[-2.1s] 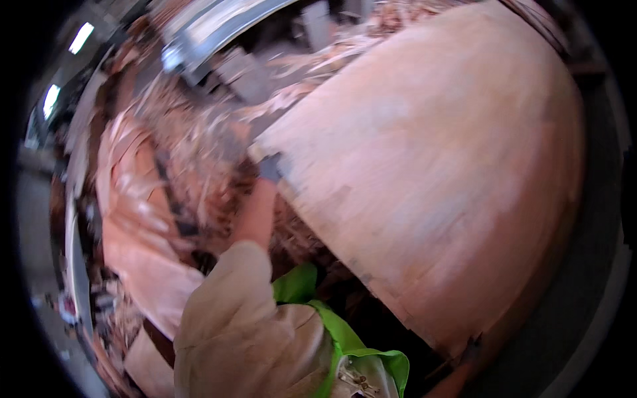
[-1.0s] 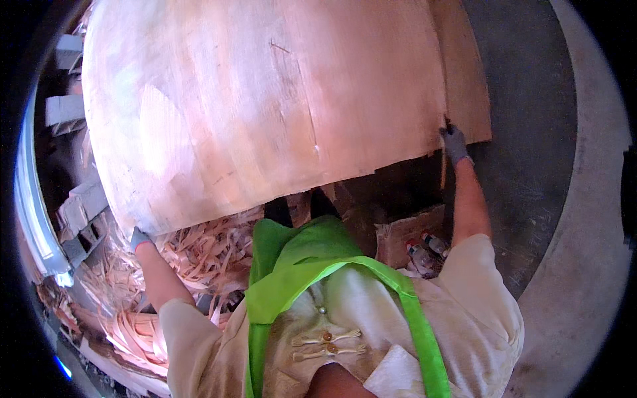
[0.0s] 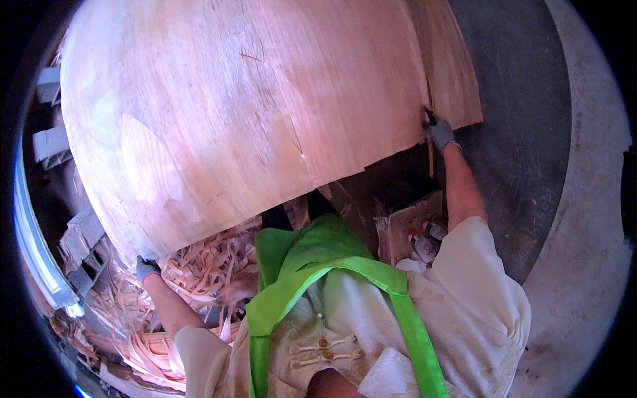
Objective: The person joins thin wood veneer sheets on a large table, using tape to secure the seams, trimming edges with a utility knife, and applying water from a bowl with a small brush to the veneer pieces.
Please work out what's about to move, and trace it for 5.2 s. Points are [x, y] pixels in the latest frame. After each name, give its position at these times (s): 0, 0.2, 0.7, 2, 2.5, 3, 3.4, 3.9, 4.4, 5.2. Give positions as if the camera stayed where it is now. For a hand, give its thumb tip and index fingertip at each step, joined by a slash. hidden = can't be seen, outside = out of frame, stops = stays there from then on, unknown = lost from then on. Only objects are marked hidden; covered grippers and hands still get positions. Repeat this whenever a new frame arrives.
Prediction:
large patched veneer sheet: [239, 85] [238, 84] outside stops
long bamboo stick: [426, 90] [427, 95] hidden [454, 161] [196, 79] [170, 97] [164, 114] [162, 116] [160, 102] [37, 229]
black utility knife: [429, 115] [430, 115] hidden hidden [262, 182] [223, 194] [209, 202] [208, 202] [208, 193] [104, 259]
left hand: [138, 251]/[143, 254] [139, 251]/[142, 249] [243, 200]/[221, 181] [199, 190]/[178, 190] [193, 207]/[187, 202] [196, 207]/[176, 202] [186, 199]/[187, 201] [188, 206]/[177, 202] [158, 205]/[160, 203] [129, 310]/[112, 295]
right hand: [423, 124]/[427, 118] [423, 119]/[428, 112] [426, 152]/[429, 152] [439, 173]/[438, 165] [246, 201]/[249, 205] [215, 214]/[212, 215] [203, 222]/[196, 223] [202, 222]/[198, 222] [201, 219]/[200, 217] [103, 261]/[105, 263]

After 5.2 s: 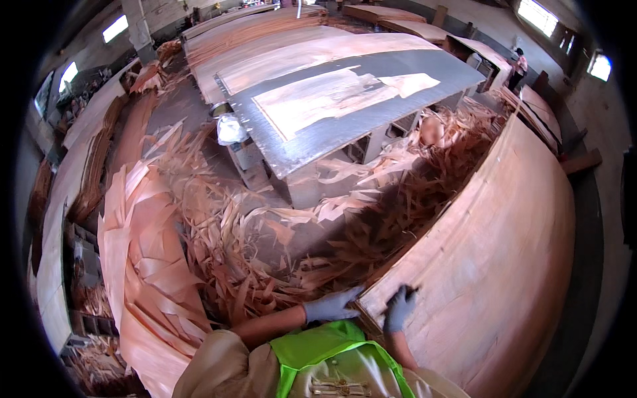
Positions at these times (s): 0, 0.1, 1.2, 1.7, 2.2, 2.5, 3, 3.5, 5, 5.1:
long bamboo stick: [453, 224] [440, 178] [319, 88] [296, 82] [237, 94] [217, 93] [227, 84] [231, 70] [255, 52] [256, 53]
black utility knife: [411, 293] hidden hidden hidden [345, 152] [252, 115] [246, 95] [246, 87] [237, 86] [237, 88]
torn veneer piece: [333, 97] [333, 97] [350, 88] [359, 197] hidden hidden hidden hidden hidden hidden
left hand: [358, 311]/[361, 287] [358, 284]/[362, 261] [247, 176]/[247, 172] [227, 169]/[226, 169] [182, 177]/[181, 173] [173, 150]/[174, 147] [164, 138]/[165, 135] [163, 119]/[165, 117] [215, 74]/[216, 77] [215, 74]/[217, 77]
right hand: [403, 288]/[402, 290] [375, 256]/[375, 258] [383, 112]/[385, 115] [396, 231]/[400, 237] [339, 163]/[339, 161] [247, 121]/[248, 121] [238, 99]/[236, 100] [241, 88]/[241, 92] [233, 88]/[235, 89] [234, 90]/[235, 91]

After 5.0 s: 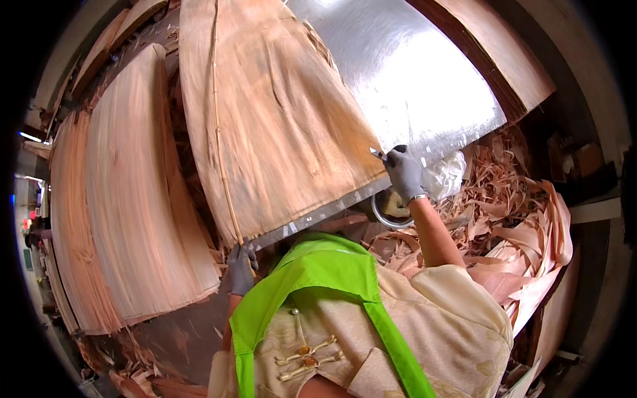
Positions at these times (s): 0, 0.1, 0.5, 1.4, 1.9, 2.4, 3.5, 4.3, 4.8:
long bamboo stick: [217, 124] [217, 125] [216, 127] [220, 115] [207, 125] [195, 44] [288, 231] [224, 147] [245, 270]
black utility knife: [378, 154] [378, 156] [369, 131] [352, 97] [311, 116] [193, 84] [274, 164] [247, 195] [227, 207]
large veneer sheet with ragged edge: [274, 109] [274, 109] [273, 106] [271, 95] [257, 93] [237, 84] [194, 105] [166, 126] [132, 155]
left hand: [245, 244]/[250, 243] [243, 244]/[248, 241] [241, 245]/[246, 240] [249, 242]/[252, 240] [243, 255]/[240, 250] [253, 244]/[254, 244] [290, 244]/[294, 243] [232, 262]/[235, 265] [224, 253]/[226, 261]
right hand: [386, 161]/[389, 158] [383, 162]/[386, 159] [369, 137]/[377, 131] [337, 109]/[344, 114] [306, 127]/[308, 116] [187, 104]/[188, 90] [259, 169]/[266, 172] [248, 201]/[257, 202] [221, 214]/[229, 217]

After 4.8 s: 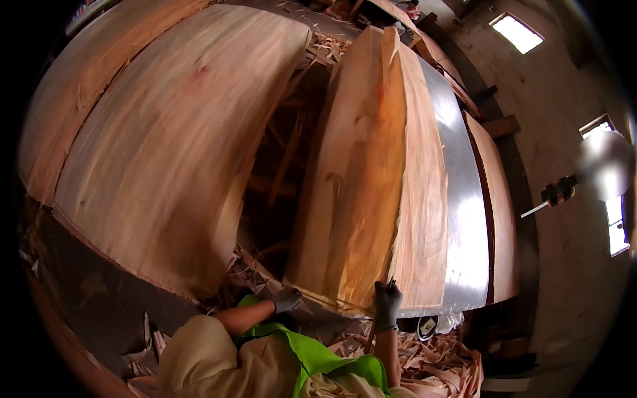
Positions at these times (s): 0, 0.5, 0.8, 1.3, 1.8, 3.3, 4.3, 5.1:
long bamboo stick: [372, 333] [435, 347] [474, 350] hidden hidden hidden hidden [462, 306]
black utility knife: [391, 285] [474, 278] [505, 288] [515, 288] [509, 272] [486, 288] [478, 276] hidden
large veneer sheet with ragged edge: [368, 174] [382, 173] [402, 188] [419, 210] [427, 229] [455, 221] [449, 201] [467, 222]
left hand: [301, 296]/[297, 303] [304, 294]/[308, 307] [316, 304]/[323, 318] [366, 295]/[378, 300] [352, 279]/[356, 272] [333, 279]/[319, 274] [332, 268]/[326, 265] [417, 300]/[418, 285]
right hand: [380, 285]/[380, 289] [454, 282]/[457, 293] [488, 289]/[489, 298] [507, 287]/[508, 293] [503, 276]/[502, 276] [481, 287]/[481, 290] [473, 277]/[472, 279] [460, 312]/[460, 315]

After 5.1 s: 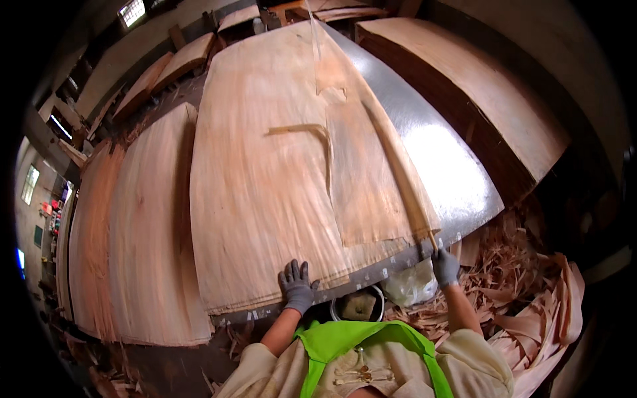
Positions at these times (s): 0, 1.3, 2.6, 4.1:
long bamboo stick: [432, 241] [469, 168] [405, 189] [249, 193]
large veneer sheet with ragged edge: [289, 154] [344, 175] stops
left hand: [317, 281]/[304, 262] [308, 275]/[299, 270] [350, 268]/[349, 251] [269, 246]/[258, 236]
right hand: [433, 253]/[439, 256] [500, 274]/[502, 275] [446, 333]/[448, 337] [434, 334]/[434, 331]

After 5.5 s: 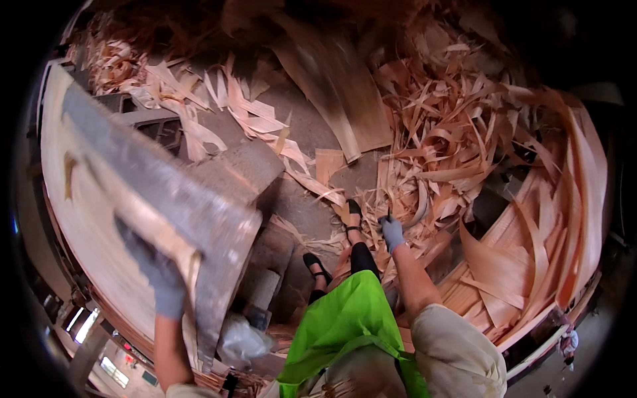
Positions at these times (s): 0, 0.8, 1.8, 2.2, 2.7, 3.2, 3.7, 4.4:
black utility knife: [389, 214] [377, 162] hidden hidden [431, 378] outside [338, 373] [258, 303]
torn veneer piece: [333, 90] [326, 69] outside hidden hidden hidden [107, 371] [105, 342]
left hand: [163, 241]/[127, 213] [163, 251]/[127, 226] [381, 371]/[361, 394] unknown
right hand: [382, 216]/[379, 216] [360, 165]/[357, 158] unknown

